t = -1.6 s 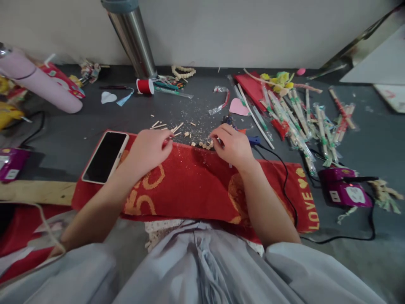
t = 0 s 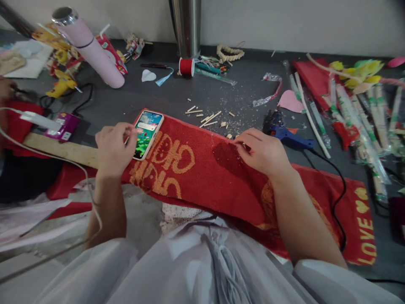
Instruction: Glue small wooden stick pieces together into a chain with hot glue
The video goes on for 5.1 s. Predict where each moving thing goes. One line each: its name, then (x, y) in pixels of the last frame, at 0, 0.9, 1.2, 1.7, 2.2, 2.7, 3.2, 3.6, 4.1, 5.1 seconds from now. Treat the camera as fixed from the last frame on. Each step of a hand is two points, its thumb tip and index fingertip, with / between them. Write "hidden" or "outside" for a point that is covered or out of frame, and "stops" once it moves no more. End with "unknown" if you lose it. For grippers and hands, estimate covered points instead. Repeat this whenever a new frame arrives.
left hand: (134, 131)/(133, 128) (131, 137)/(139, 135) (131, 138)/(138, 135) (120, 140)/(134, 143) (124, 143)/(139, 141) (125, 143)/(136, 137) stops

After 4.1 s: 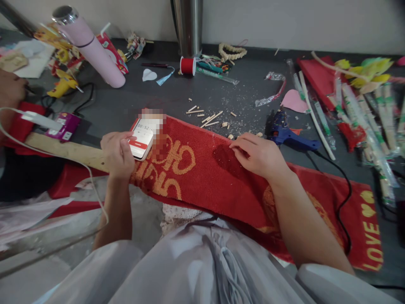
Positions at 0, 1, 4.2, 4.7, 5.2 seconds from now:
light blue tassel: (164, 79) (164, 79) (159, 62) (166, 61) (167, 62)
left hand: (123, 141)/(134, 136) (125, 141)/(135, 138) (152, 68)/(143, 56) (166, 77)/(161, 64) (166, 78)/(163, 66)
right hand: (236, 147)/(231, 148) (236, 147)/(229, 148) (229, 152)/(221, 154) stops

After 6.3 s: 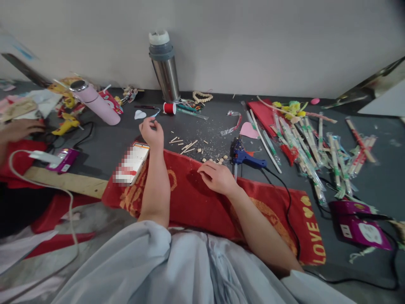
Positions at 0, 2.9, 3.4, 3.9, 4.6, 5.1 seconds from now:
right hand: (202, 171)/(198, 173) (203, 170)/(198, 169) (204, 168)/(199, 166) (203, 169)/(199, 169) (213, 162)/(208, 159) (212, 167)/(213, 163)

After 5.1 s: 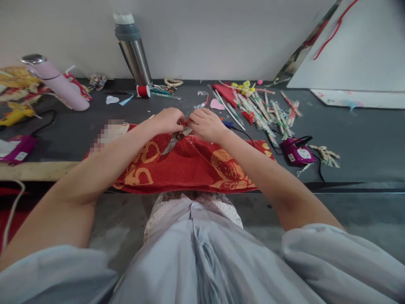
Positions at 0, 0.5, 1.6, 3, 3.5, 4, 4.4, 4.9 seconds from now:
metal shears with red and cream handles: (178, 135) (186, 129) (193, 127) hidden (209, 101) (209, 104) stops
left hand: (182, 128)/(181, 128) (189, 122)/(184, 122) (201, 123)/(195, 122) (180, 105)/(186, 103) (175, 122)/(181, 121) (178, 126)/(183, 128) stops
right hand: (189, 128)/(190, 127) (197, 128)/(198, 127) (209, 133)/(207, 122) unknown

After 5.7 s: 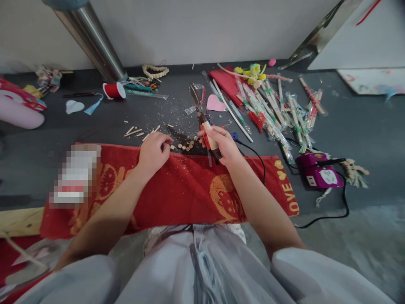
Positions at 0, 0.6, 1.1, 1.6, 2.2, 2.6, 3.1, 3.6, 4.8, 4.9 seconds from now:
left hand: (165, 143)/(172, 144) (165, 143)/(172, 144) (163, 147)/(172, 144) (163, 148)/(173, 145) (138, 135)/(146, 130) (142, 135)/(146, 135) (148, 136)/(150, 137) (148, 137)/(149, 137) (146, 136)/(148, 136) (145, 135)/(147, 135)

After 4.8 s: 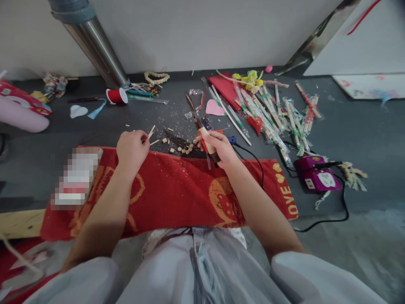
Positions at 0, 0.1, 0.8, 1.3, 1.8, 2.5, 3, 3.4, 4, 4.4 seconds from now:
metal shears with red and cream handles: (200, 126) (200, 126) (183, 141) (183, 141) (182, 143) (194, 138) (202, 128) stops
thin wooden stick: (151, 132) (150, 131) (150, 128) (151, 128) (151, 130) (145, 130) (141, 131) stops
left hand: (147, 139)/(149, 140) (146, 138)/(148, 138) (149, 135)/(153, 130) (150, 136)/(154, 131) (150, 137)/(154, 131) (148, 129)/(147, 124) (137, 136)/(141, 133) (140, 139)/(145, 137) (149, 145)/(151, 148) (150, 144)/(152, 148)
right hand: (201, 133)/(199, 139) (201, 134)/(199, 139) (184, 157)/(188, 155) (183, 160)/(185, 158) (181, 161)/(185, 159) (190, 149)/(192, 149) (199, 138)/(198, 141) stops

